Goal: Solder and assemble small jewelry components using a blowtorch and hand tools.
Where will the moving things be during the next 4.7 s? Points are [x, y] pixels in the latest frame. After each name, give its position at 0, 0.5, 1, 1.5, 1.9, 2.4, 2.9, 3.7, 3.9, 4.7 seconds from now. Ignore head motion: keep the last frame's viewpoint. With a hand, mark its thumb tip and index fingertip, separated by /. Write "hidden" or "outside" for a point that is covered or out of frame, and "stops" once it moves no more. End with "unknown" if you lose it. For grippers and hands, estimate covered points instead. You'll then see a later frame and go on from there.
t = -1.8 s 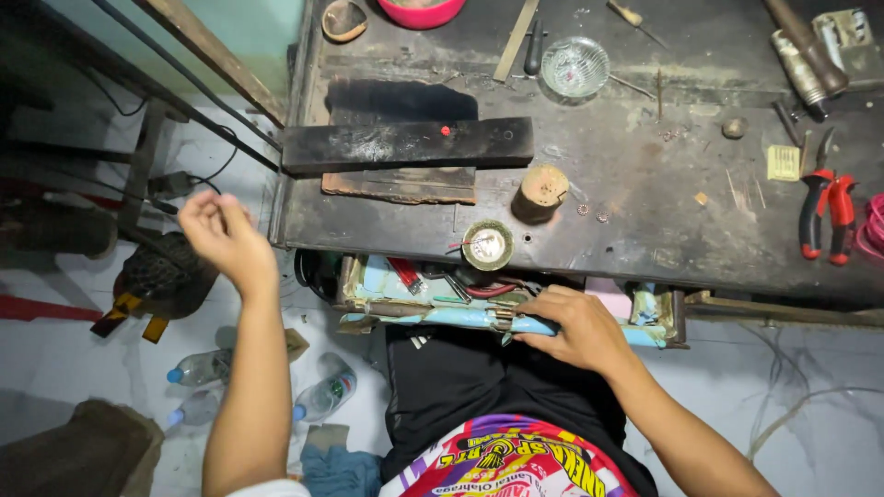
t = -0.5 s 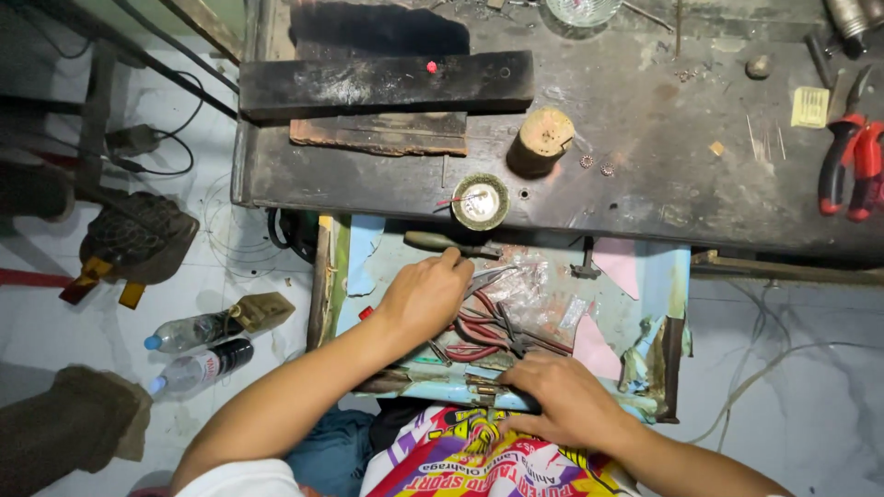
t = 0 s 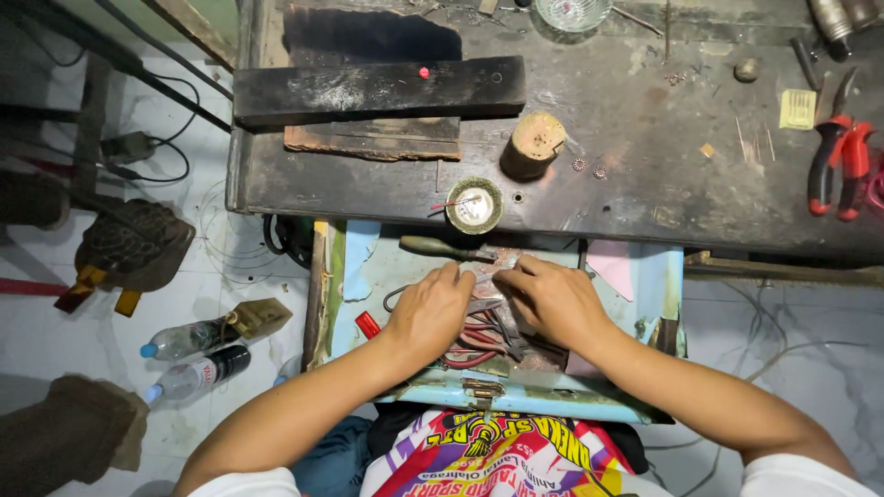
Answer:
metal tweezers: [454, 228] [423, 159] [381, 66] [384, 67] [432, 92] [499, 131] [498, 133] [471, 181] [476, 172] [507, 171]
small round jewelry piece: [424, 72] [424, 72] [424, 72] [424, 76] [475, 110] [539, 157] [537, 156] [503, 180] [506, 165] [544, 161]
left hand: [464, 296]/[462, 293] [468, 274]/[473, 271] [355, 65]/[372, 61] [358, 71]/[377, 64] [406, 90]/[420, 86] [471, 124]/[488, 114] [463, 125]/[468, 126] [435, 183]/[444, 196] [440, 182]/[449, 188] [481, 204]/[482, 182]
right hand: [512, 296]/[503, 283] [529, 293]/[542, 274] [608, 212]/[619, 204] [606, 212]/[618, 204] [610, 214]/[621, 203] [609, 216]/[622, 205] [609, 217]/[621, 206] [606, 216]/[617, 206] [571, 241]/[569, 231] [499, 187]/[486, 180]

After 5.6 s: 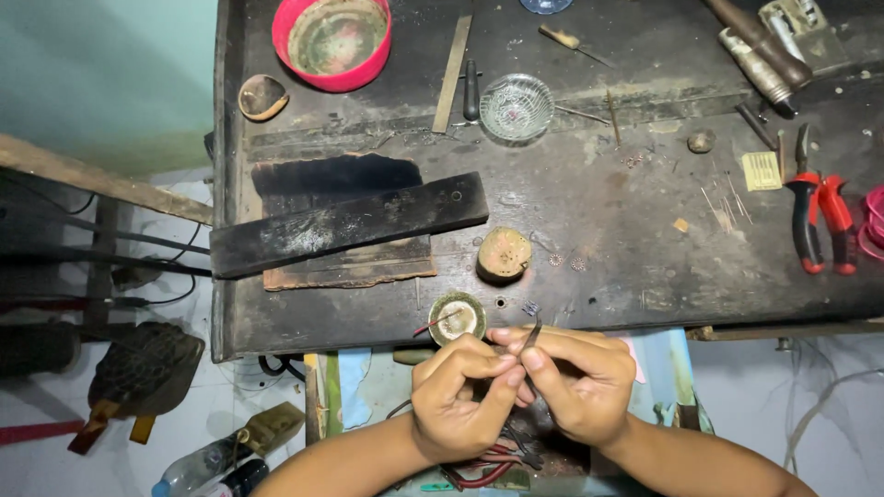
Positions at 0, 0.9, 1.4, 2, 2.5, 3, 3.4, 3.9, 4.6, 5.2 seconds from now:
metal tweezers: [526, 345] [527, 349] [523, 343] [445, 210] [320, 55] [320, 53] [215, 83] hidden hidden [565, 336]
small round jewelry piece: [532, 309] [526, 322] [530, 318] hidden hidden hidden [241, 15] [400, 224] [538, 405] [478, 400]
left hand: [516, 367]/[510, 367] [519, 376]/[510, 375] [511, 363]/[503, 366] [414, 233]/[430, 219] [295, 64]/[301, 63] [295, 57]/[302, 61] [190, 124]/[206, 142] [424, 377]/[418, 371] [435, 408]/[434, 385] [475, 414]/[479, 397]
right hand: [529, 350]/[510, 340] [529, 358]/[515, 353] [520, 349]/[514, 343] [514, 335]/[494, 332] [498, 348]/[489, 355] [501, 345]/[489, 349] [510, 338]/[498, 342] [468, 369]/[462, 355] [539, 399]/[527, 387] [601, 339]/[570, 321]

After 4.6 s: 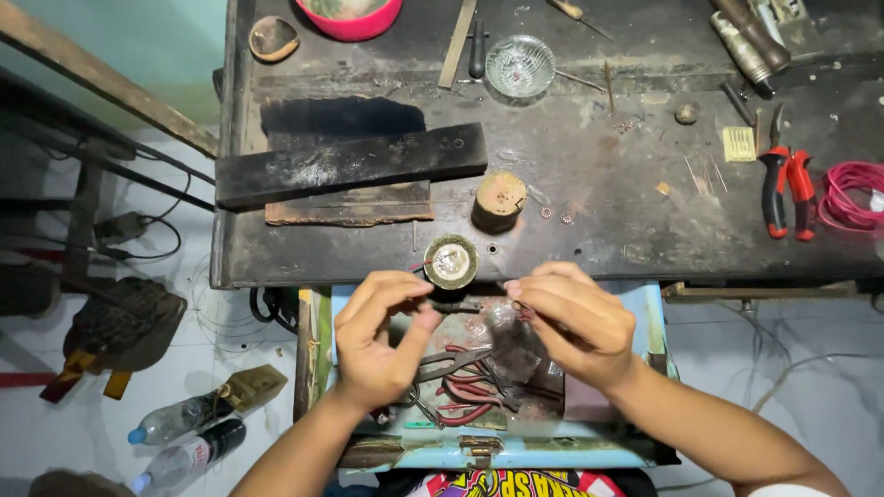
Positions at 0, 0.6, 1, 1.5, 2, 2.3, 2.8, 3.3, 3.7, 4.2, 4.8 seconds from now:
metal tweezers: hidden [551, 265] [624, 209] [635, 219] stops
small round jewelry piece: [524, 313] [470, 305] [476, 305] [484, 305] [513, 260] [490, 261] [493, 250] [485, 260] [494, 253] stops
left hand: [430, 313]/[431, 291] [466, 317]/[471, 303] [282, 200]/[292, 192] [478, 309]/[483, 305] [403, 269]/[386, 245] [415, 271]/[410, 254] [414, 266]/[419, 260] [426, 264]/[431, 261] [415, 263]/[417, 261] [409, 260]/[412, 257] [421, 267]/[425, 261]
right hand: [525, 309]/[514, 297] [583, 269]/[557, 249] [633, 215]/[628, 197] [491, 315]/[496, 293] [518, 261]/[521, 254] [497, 262]/[496, 256] [498, 257]/[496, 243] [487, 273]/[489, 253] [494, 267]/[496, 245] stops

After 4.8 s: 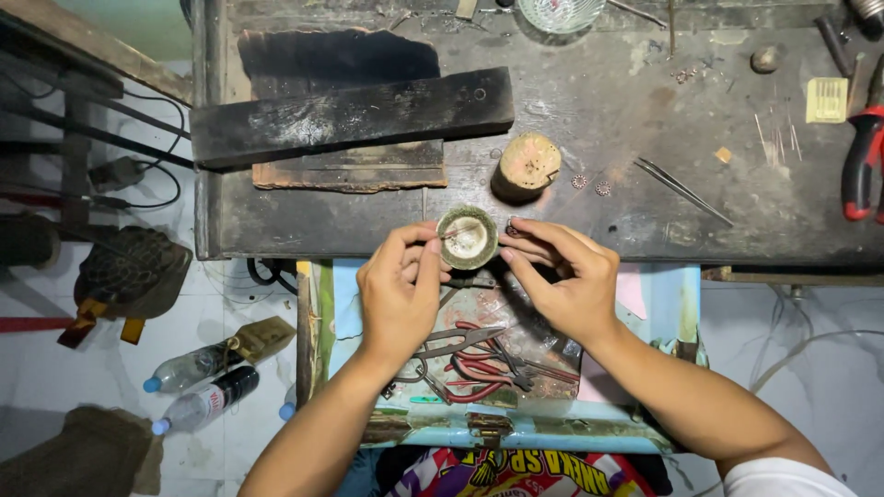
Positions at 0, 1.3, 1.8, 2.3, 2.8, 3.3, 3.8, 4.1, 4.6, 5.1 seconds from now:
small round jewelry piece: [511, 231] [506, 233] [507, 234] [507, 235] [512, 238] [519, 285] [516, 287] [517, 286] [517, 286] [519, 294]
thin red-handled brush: [446, 236] [445, 237] [441, 232] [444, 237] [441, 243] [463, 281] stops
left hand: [430, 246]/[434, 238] [426, 243]/[429, 246] [421, 239]/[425, 240] [423, 243]/[428, 245] [426, 246]/[430, 249] [434, 284]/[441, 287] [438, 287]/[442, 288] stops
right hand: [508, 251]/[514, 223] [508, 243]/[513, 226] [514, 236]/[512, 230] [514, 237]/[511, 231] [515, 243]/[514, 237] [522, 287]/[531, 277] [517, 291]/[526, 285] [516, 292]/[530, 290] [516, 292]/[527, 288] [521, 298]/[530, 289]

